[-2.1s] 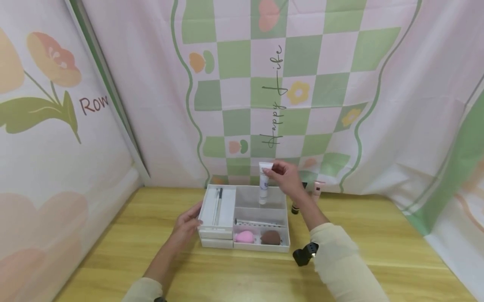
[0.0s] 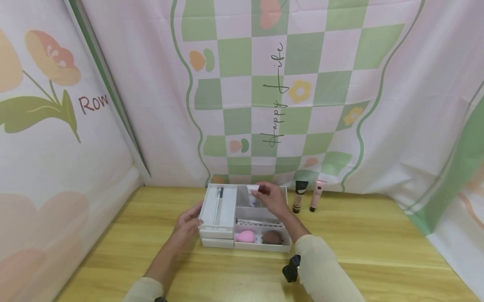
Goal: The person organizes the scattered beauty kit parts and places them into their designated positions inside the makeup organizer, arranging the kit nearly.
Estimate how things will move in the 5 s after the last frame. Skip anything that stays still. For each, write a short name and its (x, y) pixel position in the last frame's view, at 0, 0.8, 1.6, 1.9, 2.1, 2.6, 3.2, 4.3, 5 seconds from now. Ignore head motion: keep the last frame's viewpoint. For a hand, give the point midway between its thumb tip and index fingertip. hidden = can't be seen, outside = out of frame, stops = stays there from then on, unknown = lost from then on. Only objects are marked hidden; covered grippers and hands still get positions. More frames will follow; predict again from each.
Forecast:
right hand: (264, 190) (268, 188) (285, 186) (296, 186) (308, 183) (335, 177) (334, 180) (331, 185) (333, 174)

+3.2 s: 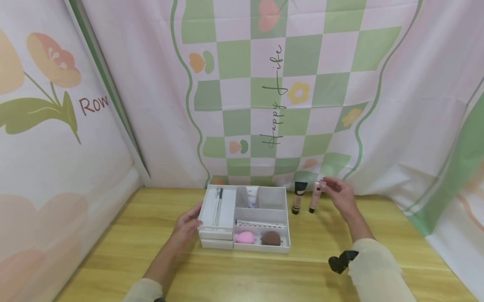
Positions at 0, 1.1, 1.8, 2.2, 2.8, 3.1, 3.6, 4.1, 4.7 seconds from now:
pink cosmetic tube: (316, 197) (316, 197) (318, 187) (319, 180) (309, 175) (296, 178) (277, 185) (268, 192) (264, 200)
right hand: (333, 181) (330, 186) (332, 175) (335, 167) (322, 163) (309, 166) (290, 173) (281, 182) (276, 192)

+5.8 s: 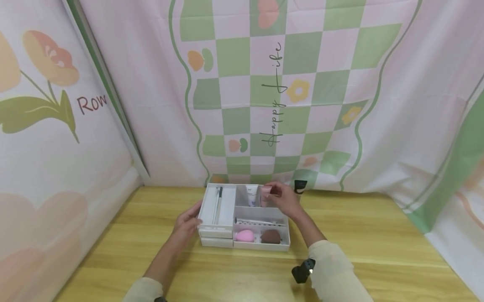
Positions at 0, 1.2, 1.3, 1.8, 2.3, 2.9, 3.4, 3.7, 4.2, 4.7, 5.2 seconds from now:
black and beige foundation tube: (299, 190) (299, 190) (299, 190) (299, 190) (299, 190) (297, 197) (297, 195) (296, 191) (297, 180) (290, 179) (281, 184)
right hand: (275, 191) (287, 181) (290, 181) (310, 172) (318, 177) (308, 189) (308, 186) (308, 182) (309, 172) (304, 168) (295, 173)

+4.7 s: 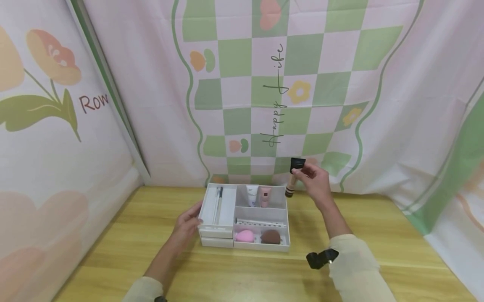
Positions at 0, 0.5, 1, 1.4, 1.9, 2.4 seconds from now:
black and beige foundation tube: (293, 177) (285, 182) (282, 189) (282, 192) (281, 197) (280, 200)
right hand: (304, 168) (295, 173) (293, 180) (292, 185) (289, 192) (290, 192)

